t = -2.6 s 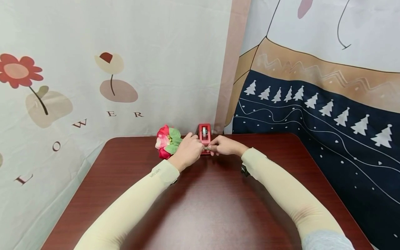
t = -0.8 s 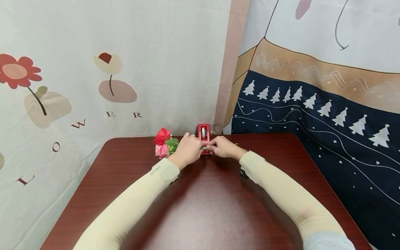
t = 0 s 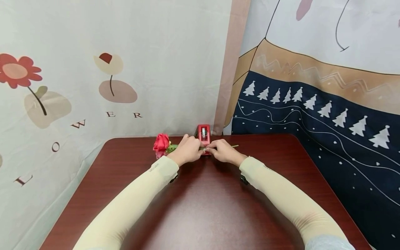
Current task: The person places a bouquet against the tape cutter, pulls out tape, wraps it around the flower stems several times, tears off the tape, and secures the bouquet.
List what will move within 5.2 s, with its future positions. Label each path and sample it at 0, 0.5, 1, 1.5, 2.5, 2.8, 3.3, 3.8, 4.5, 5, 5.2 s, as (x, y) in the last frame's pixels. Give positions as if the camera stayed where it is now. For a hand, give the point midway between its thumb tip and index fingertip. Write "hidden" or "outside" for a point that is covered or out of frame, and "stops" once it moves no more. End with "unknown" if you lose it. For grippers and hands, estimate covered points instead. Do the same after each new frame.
bouquet of red and pink roses: (171, 147) (170, 149) (169, 150) (171, 152) (171, 152) (172, 152) (169, 150) (176, 137) (186, 127) (189, 123) (190, 123)
left hand: (198, 152) (198, 154) (197, 160) (197, 161) (197, 161) (198, 162) (195, 160) (195, 156) (195, 148) (200, 143) (200, 147)
right hand: (201, 150) (201, 152) (201, 156) (201, 154) (201, 153) (201, 155) (203, 155) (203, 161) (205, 156) stops

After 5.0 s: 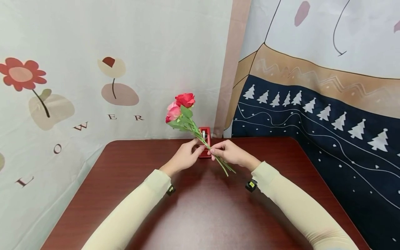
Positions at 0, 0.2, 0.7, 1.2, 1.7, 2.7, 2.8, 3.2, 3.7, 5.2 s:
bouquet of red and pink roses: (190, 125) (191, 126) (193, 125) (195, 125) (195, 130) (196, 128) (196, 128) (195, 129) (195, 131) (249, 142)
left hand: (200, 145) (200, 149) (199, 151) (200, 149) (201, 150) (200, 148) (200, 148) (201, 149) (201, 150) (192, 149)
right hand: (204, 155) (205, 155) (206, 154) (206, 154) (206, 155) (203, 156) (203, 156) (203, 157) (203, 157) (253, 164)

